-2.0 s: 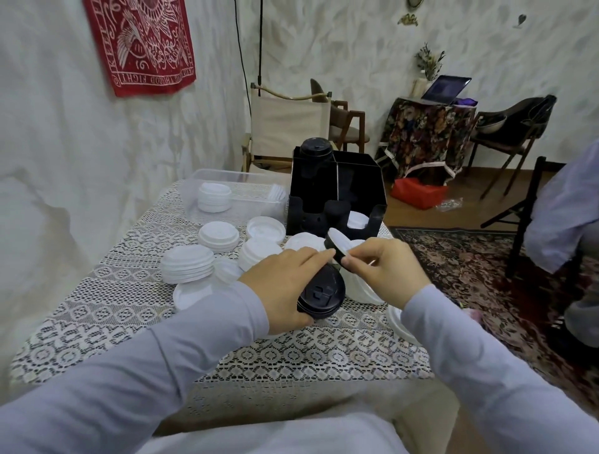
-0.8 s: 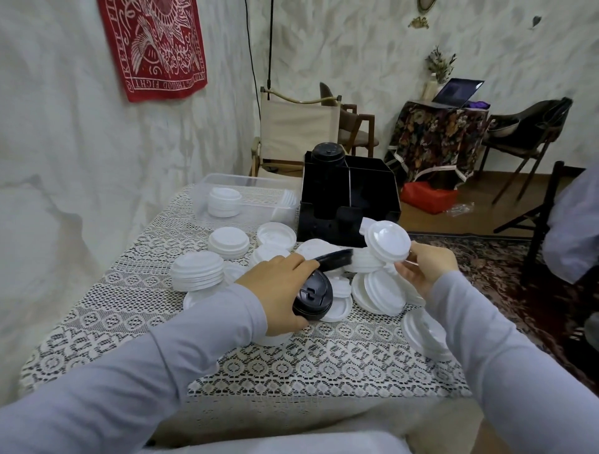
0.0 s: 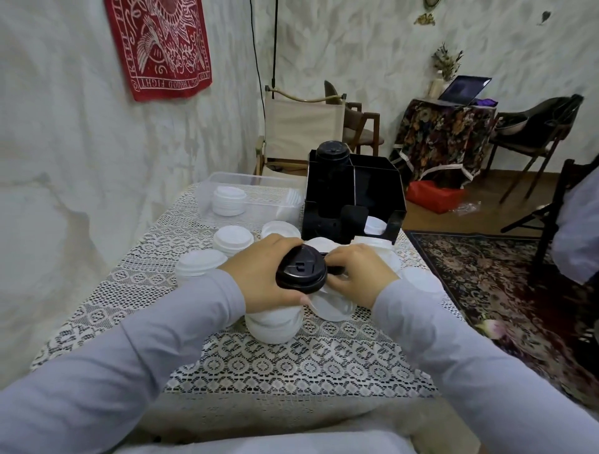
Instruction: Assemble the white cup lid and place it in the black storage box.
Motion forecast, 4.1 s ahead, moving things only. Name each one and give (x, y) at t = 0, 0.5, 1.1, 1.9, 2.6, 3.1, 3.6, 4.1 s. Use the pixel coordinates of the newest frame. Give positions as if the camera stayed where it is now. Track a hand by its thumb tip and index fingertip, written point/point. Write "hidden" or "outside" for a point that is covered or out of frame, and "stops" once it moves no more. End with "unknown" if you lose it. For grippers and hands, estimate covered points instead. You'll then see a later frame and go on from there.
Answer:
stack of black cup lids: (301, 270) (297, 265) (302, 263) (313, 260) (342, 233) (380, 188) (409, 161) (399, 152)
black cup lid: (333, 268) (340, 226) (321, 239) (314, 249) hidden hidden hidden hidden
left hand: (313, 298)/(310, 235) (302, 289)/(301, 232) (310, 282)/(299, 211) (316, 279)/(315, 212) (345, 252)/(339, 185) (376, 209)/(380, 168) (346, 179)/(353, 169) (360, 181)/(356, 172)
right hand: (319, 273)/(317, 274) (352, 218)/(345, 215) (336, 231)/(331, 236) (321, 237)/(319, 241) (340, 252)/(329, 205) (369, 210)/(368, 165) (405, 180)/(407, 147) (392, 172)/(396, 138)

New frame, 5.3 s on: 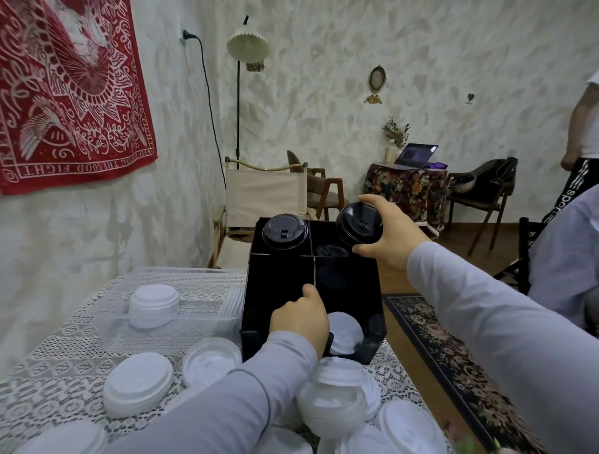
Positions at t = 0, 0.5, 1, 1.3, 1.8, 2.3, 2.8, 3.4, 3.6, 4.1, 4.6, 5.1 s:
stack of black cup lids: (359, 224) (338, 232) (330, 242) (332, 243) (328, 249) (332, 248) (324, 255) (324, 255) hidden hidden hidden hidden
black storage box: (314, 288) (316, 286) (317, 286) (317, 286) (317, 287) (315, 289) (311, 295) (311, 300) (307, 304) stops
left hand: (310, 304)/(307, 294) (311, 315)/(307, 299) (312, 317)/(306, 294) (314, 315)/(308, 291) (312, 315)/(308, 291) (318, 309)/(306, 292) (309, 296)/(302, 288) (309, 290)/(299, 292) (261, 290)/(260, 291) outside outside outside
right hand: (351, 248)/(357, 195) (332, 259)/(331, 215) (319, 264)/(331, 220) (321, 261)/(335, 228) (336, 251)/(323, 235) (339, 252)/(336, 228) (338, 279)/(324, 249) (331, 291)/(321, 255) (320, 292)/(309, 266) outside outside outside

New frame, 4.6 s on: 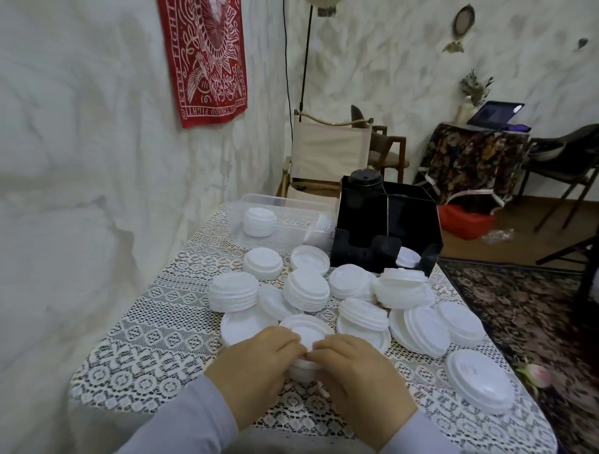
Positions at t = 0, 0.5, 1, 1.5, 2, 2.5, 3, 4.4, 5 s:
short stack of white cup lids: (306, 337) (313, 327) (319, 322) (317, 327) (324, 297) (320, 302) (309, 317) (280, 331) (306, 354)
short stack of white cup lids: hidden hidden hidden hidden (315, 332) (315, 332) hidden (347, 313) (332, 330)
left hand: (285, 375)/(306, 354) (280, 380)/(303, 357) (308, 349)/(321, 333) (303, 351)/(315, 326) (304, 331)/(302, 272) (320, 331)/(307, 266) (322, 351)/(307, 273) (294, 367)/(279, 288) (331, 373)/(326, 295)
right hand: (315, 370)/(305, 360) (327, 356)/(316, 353) (329, 349)/(326, 340) (329, 346)/(320, 343) (334, 306)/(327, 306) (343, 302)/(323, 296) (328, 330)/(315, 327) (370, 308)/(358, 306) (323, 283)/(317, 288)

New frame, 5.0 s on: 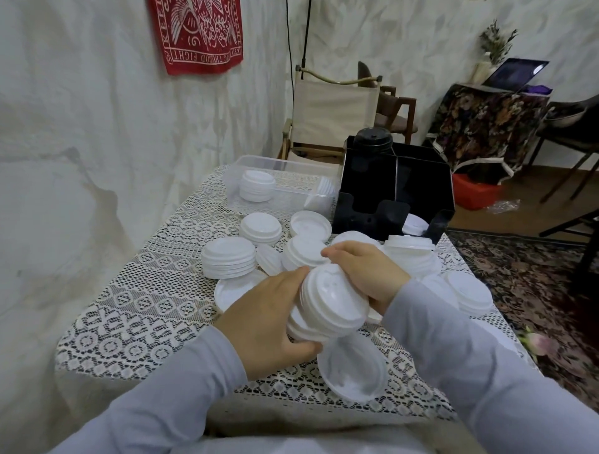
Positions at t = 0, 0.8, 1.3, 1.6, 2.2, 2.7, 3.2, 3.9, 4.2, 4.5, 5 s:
short stack of white cup lids: (334, 300) (324, 292) (319, 287) (301, 300) (306, 299) (311, 297) (311, 302) (310, 311) (308, 311) hidden hidden
white cup lid: (352, 366) (352, 366) (352, 366) (352, 366) (352, 366) (352, 366) (352, 366) (341, 322) (341, 266) (320, 283) (307, 296)
left hand: (331, 343)/(328, 262) (335, 331)/(317, 257) (311, 330)/(298, 248) (300, 322)/(298, 252) (296, 319)/(307, 292) (292, 328)/(302, 302) (292, 334)/(302, 309) (309, 313)/(315, 283) (329, 313)/(313, 247) (335, 318)/(309, 238) (318, 326)/(313, 272)
right hand: (324, 250)/(318, 255) (309, 315)/(309, 257) (319, 318)/(310, 251) (303, 334)/(288, 267) (316, 326)/(290, 279) (327, 320)/(324, 296) (331, 316)/(319, 298) (354, 342)/(352, 341) (352, 294)/(341, 272) (325, 314)/(309, 293) (324, 317)/(315, 292)

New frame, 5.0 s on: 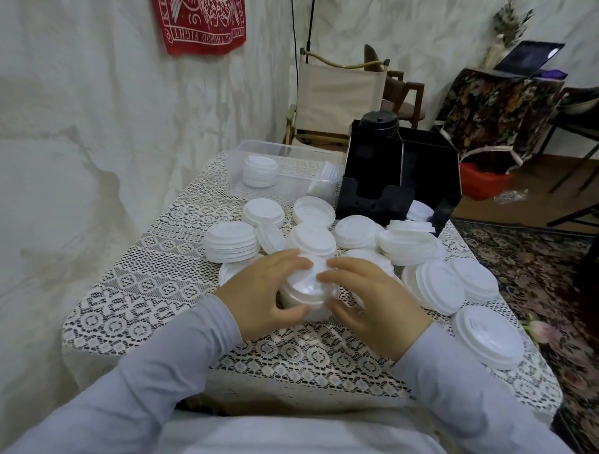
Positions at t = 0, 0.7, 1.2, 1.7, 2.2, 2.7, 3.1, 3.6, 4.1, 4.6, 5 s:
white cup lid: (271, 239) (271, 239) (281, 231) (307, 239) (317, 262) (310, 277) (310, 278) (313, 279) hidden hidden hidden
short stack of white cup lids: (370, 261) (370, 261) (370, 261) (370, 261) (370, 261) (370, 261) (370, 261) (364, 264) (319, 258) (313, 273) (313, 277)
left hand: (320, 308)/(316, 256) (310, 304)/(308, 285) (268, 226)/(273, 224) (292, 238)/(292, 231) (294, 256)/(291, 226) (308, 296)/(307, 265) (308, 300)/(305, 275) (309, 294)/(313, 261) (306, 296)/(300, 236) (304, 302)/(304, 282) (299, 306)/(299, 292)
right hand: (325, 300)/(317, 276) (320, 307)/(315, 289) (318, 298)/(312, 283) (323, 289)/(322, 276) (310, 283)/(312, 241) (309, 298)/(303, 259) (312, 298)/(305, 254) (382, 287)/(373, 263) (342, 278)/(333, 257) (336, 292)/(326, 275) (335, 304)/(322, 281)

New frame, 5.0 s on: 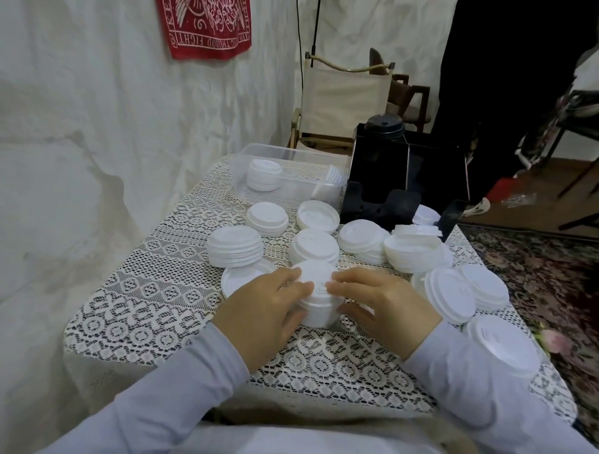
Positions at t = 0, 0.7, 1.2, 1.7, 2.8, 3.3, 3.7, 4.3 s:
white cup lid: hidden (383, 291) (368, 302) (326, 253) (315, 276) stops
left hand: (302, 312)/(303, 297) (307, 307)/(310, 284) (330, 303)/(364, 255) (307, 274)/(310, 232) (304, 299)/(311, 277) (302, 304)/(309, 282) (303, 303)/(309, 283) (303, 308)/(312, 286)
right hand: (339, 310)/(325, 287) (385, 303)/(384, 296) (356, 241)/(339, 240) (328, 225)/(324, 212) (332, 291)/(321, 266) (331, 307)/(323, 278) (363, 243)/(358, 234) (373, 245)/(373, 248)

